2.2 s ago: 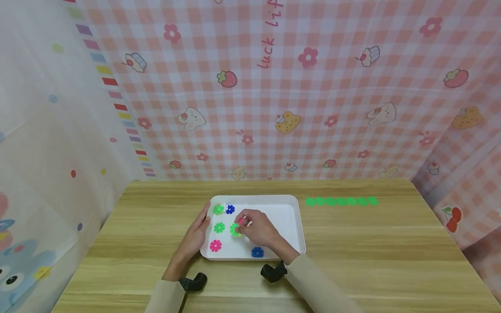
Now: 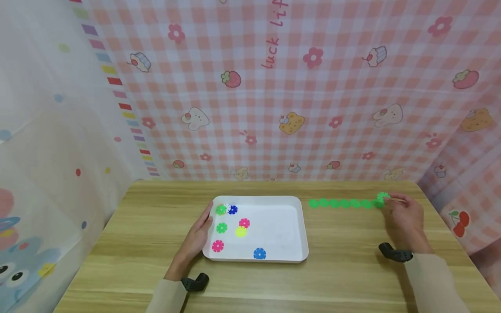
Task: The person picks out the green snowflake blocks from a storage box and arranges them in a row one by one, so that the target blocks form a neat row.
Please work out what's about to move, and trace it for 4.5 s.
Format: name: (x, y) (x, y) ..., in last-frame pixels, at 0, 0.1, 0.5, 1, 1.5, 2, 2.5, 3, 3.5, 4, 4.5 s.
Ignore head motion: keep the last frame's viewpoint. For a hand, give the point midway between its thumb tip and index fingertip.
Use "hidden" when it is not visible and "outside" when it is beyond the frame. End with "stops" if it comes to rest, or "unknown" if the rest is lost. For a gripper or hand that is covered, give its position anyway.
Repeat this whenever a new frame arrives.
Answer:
right hand: (379, 196) (381, 197) (384, 197) (384, 199) (385, 199) (385, 201) (385, 200) (370, 195) (330, 189) (283, 199) (240, 216)

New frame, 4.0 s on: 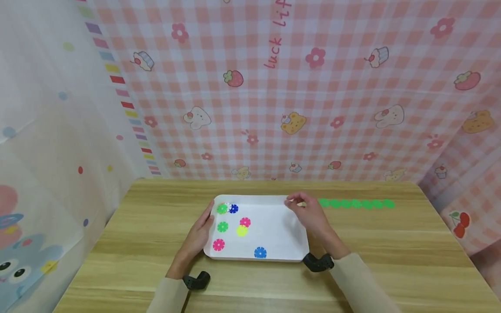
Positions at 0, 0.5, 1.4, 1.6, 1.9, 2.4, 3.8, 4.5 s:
green snowflake block: (222, 227) (222, 227) (222, 227) (223, 227) (222, 227) (224, 229) (223, 230) (245, 215)
right hand: (284, 199) (241, 215) (224, 221) (223, 221) (223, 223) (224, 228) (225, 226) (245, 211)

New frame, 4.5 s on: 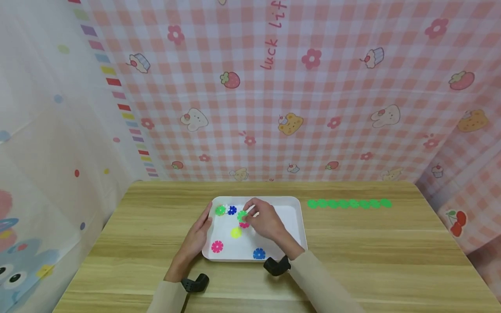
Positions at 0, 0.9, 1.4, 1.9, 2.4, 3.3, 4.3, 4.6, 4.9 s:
green snowflake block: (243, 217) (296, 202) (332, 202) (372, 198) (397, 199) (397, 201) stops
right hand: (243, 212) (294, 198) (330, 198) (368, 195) (391, 196) (391, 199) (389, 200) (387, 196) (373, 186)

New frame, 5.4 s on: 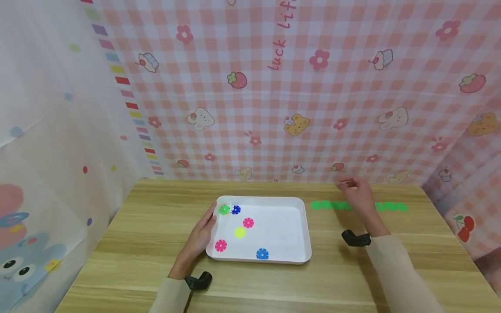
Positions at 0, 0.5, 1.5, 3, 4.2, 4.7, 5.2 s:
green snowflake block: (225, 210) (225, 210) (224, 209) (226, 213) (230, 218) (237, 215) (251, 209)
right hand: (332, 181) (273, 196) (228, 207) (227, 211) (232, 213) (237, 211) (253, 205)

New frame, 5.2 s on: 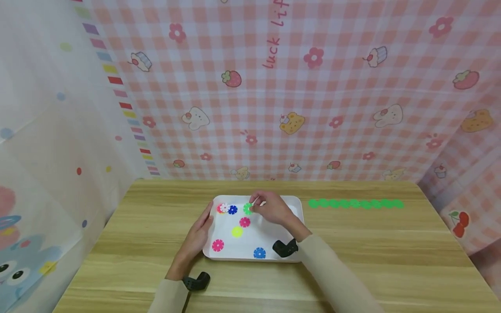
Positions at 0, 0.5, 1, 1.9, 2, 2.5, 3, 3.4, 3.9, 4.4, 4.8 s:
green snowflake block: (248, 209) (268, 203) (294, 201) (349, 195) (355, 194) (383, 192) (404, 197) (410, 200) stops
right hand: (249, 204) (269, 199) (294, 197) (347, 191) (352, 191) (377, 191) (400, 196) (405, 199) (405, 200) stops

